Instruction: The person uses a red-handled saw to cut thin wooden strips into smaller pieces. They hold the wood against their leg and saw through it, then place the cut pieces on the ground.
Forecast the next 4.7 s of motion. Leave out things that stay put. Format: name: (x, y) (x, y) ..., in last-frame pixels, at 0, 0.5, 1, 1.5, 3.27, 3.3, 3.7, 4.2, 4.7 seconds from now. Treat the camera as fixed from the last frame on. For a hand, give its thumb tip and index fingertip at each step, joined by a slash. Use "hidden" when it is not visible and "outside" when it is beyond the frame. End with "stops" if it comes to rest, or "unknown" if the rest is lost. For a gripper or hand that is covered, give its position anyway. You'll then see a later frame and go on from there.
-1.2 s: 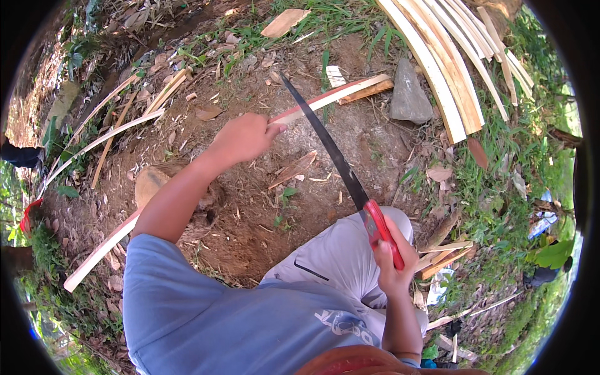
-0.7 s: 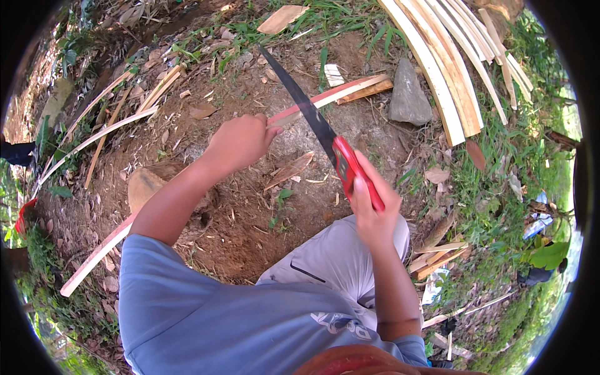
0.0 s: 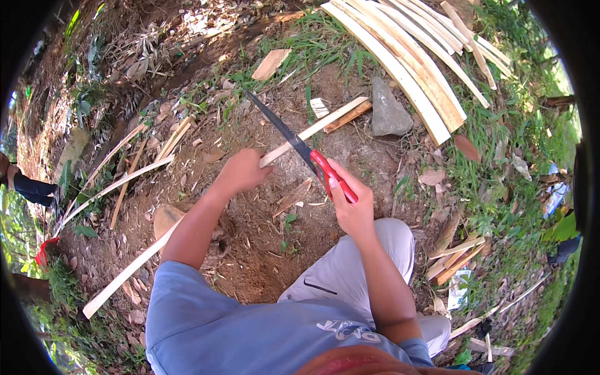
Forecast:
red-handled pruning saw: (303, 150) (326, 180) (444, 250) (443, 263) (285, 123) (284, 123) (291, 131) (375, 224) (414, 256)
long thin wooden strip: (265, 159) (263, 160) (264, 156) (268, 161) (282, 163) (281, 163) (282, 162) (282, 165) (278, 160)
left hand: (276, 169)/(259, 167) (271, 171)/(259, 171) (271, 164)/(255, 164) (272, 165)/(258, 162) (285, 171)/(273, 174) (286, 171)/(273, 174) (286, 171)/(273, 174) (286, 172)/(273, 176) (283, 167)/(266, 171)
right hand: (331, 182)/(332, 161) (357, 224)/(359, 202) (452, 332)/(458, 308) (448, 327)/(455, 310) (315, 143)/(312, 132) (315, 143)/(313, 132) (324, 154)/(321, 141) (420, 282)/(423, 260) (441, 337)/(446, 311)

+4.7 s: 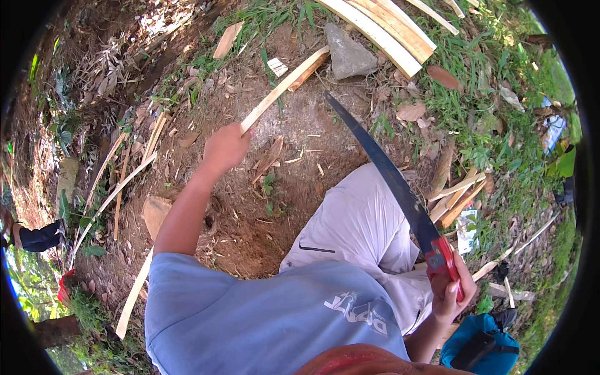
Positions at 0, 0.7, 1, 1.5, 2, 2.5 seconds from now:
red-handled pruning saw: (405, 197) (353, 111) (269, 96) (247, 95) (272, 111) (427, 193)
right hand: (451, 286)/(453, 256) (415, 173)/(410, 141) (317, 124)/(313, 107) (283, 110)/(278, 99) (327, 144)/(321, 128) (476, 276)/(474, 247)

